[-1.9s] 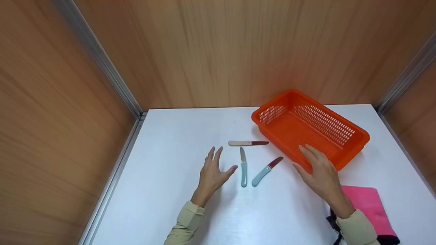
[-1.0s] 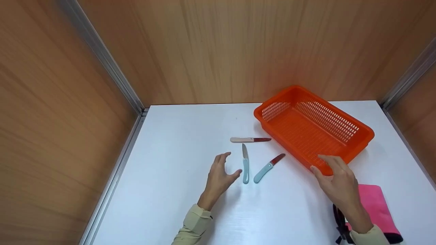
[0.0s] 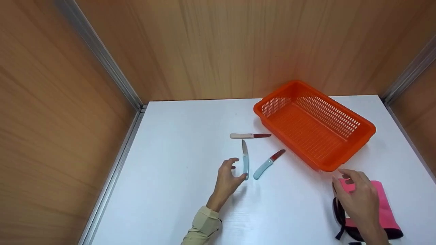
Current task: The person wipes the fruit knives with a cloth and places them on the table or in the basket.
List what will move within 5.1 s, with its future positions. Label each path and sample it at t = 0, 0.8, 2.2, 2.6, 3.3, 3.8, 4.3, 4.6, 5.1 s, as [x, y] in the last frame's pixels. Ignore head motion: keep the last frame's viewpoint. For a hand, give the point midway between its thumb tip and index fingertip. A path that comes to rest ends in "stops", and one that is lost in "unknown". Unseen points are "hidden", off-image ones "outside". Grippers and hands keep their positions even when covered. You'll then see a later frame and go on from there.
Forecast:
light blue-handled fruit knife: [246, 159] [246, 159] [246, 158] [246, 158] [244, 158] [241, 160] [236, 159] stops
pink cloth with black trim: [381, 210] [381, 210] [375, 205] [376, 205] [378, 206] [376, 201] [372, 194] [370, 193] [360, 195]
left hand: [240, 167] [243, 169] [245, 167] [243, 167] [240, 167] [235, 170] [229, 169] [228, 167] [227, 165]
right hand: [333, 174] [339, 188] [341, 201] [342, 199] [342, 201] [347, 200] [352, 198] [354, 199] [356, 197]

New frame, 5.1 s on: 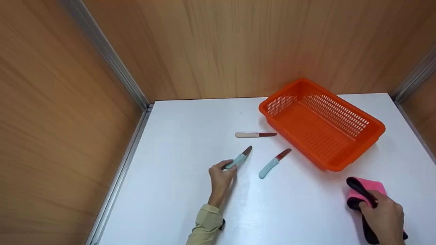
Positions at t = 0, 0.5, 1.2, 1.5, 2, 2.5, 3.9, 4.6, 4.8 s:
light blue-handled fruit knife: [238, 159] [238, 161] [246, 163] [247, 164] [251, 165] [257, 168] [269, 180] [273, 183] [277, 186]
pink cloth with black trim: [367, 195] [361, 202] [360, 204] [360, 202] [361, 199] [359, 195] [342, 184] [328, 182] [322, 182]
left hand: [232, 164] [230, 166] [234, 169] [234, 170] [237, 172] [240, 175] [249, 184] [253, 186] [255, 187]
right hand: [364, 198] [367, 196] [368, 192] [370, 190] [373, 188] [371, 183] [350, 173] [330, 174] [324, 175]

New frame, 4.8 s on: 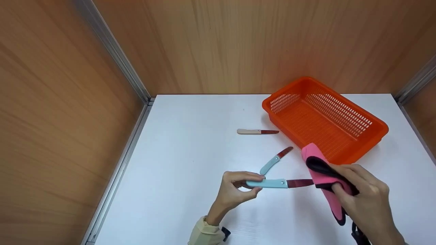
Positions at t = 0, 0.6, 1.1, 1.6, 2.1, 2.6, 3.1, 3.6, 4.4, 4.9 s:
pink cloth with black trim: [326, 181] [314, 179] [301, 176] [302, 179] [306, 182] [319, 191] [330, 189] [332, 183] [308, 177] [304, 173]
right hand: [328, 174] [316, 179] [295, 192] [297, 189] [301, 188] [315, 185] [335, 180] [339, 172] [312, 182] [299, 189]

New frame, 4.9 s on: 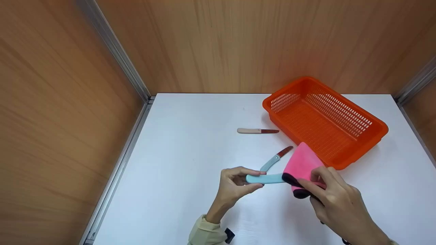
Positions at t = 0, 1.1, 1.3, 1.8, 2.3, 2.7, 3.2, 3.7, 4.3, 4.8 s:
pink cloth with black trim: [305, 172] [314, 180] [318, 182] [326, 185] [327, 181] [317, 180] [300, 173] [302, 174] [315, 183] [333, 186]
right hand: [300, 188] [312, 187] [316, 187] [324, 181] [325, 174] [315, 175] [298, 184] [298, 186] [313, 187] [333, 181]

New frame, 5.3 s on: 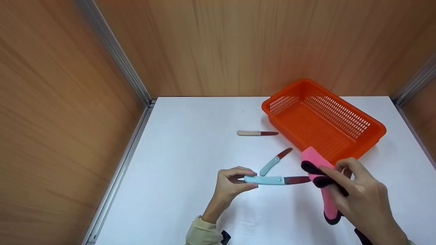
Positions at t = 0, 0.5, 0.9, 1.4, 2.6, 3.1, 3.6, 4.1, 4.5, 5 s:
light blue-handled fruit knife: [278, 180] [274, 181] [275, 182] [273, 179] [271, 152] [275, 138] [280, 122] [289, 109] [293, 107] [295, 109]
pink cloth with black trim: [322, 182] [296, 176] [296, 176] [304, 181] [320, 190] [321, 191] [321, 191] [321, 190] stops
left hand: [253, 180] [254, 181] [252, 182] [249, 180] [248, 156] [255, 144] [264, 130] [278, 117] [285, 113] [290, 112]
right hand: [319, 176] [290, 189] [291, 190] [301, 188] [317, 192] [317, 192] [317, 192] [317, 191] stops

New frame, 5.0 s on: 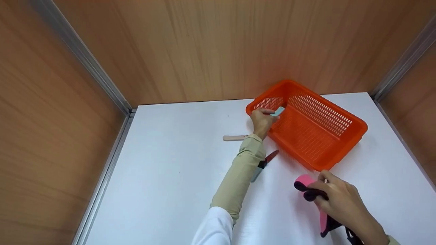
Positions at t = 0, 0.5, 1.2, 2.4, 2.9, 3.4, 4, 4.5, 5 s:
light blue-handled fruit knife: [279, 112] [280, 113] [281, 115] [283, 123] stops
left hand: [274, 115] [276, 116] [277, 115] [279, 115] [282, 118] [270, 125] [261, 130] [245, 133] [235, 135]
right hand: [307, 193] [311, 194] [314, 196] [315, 198] [314, 197] [311, 198] stops

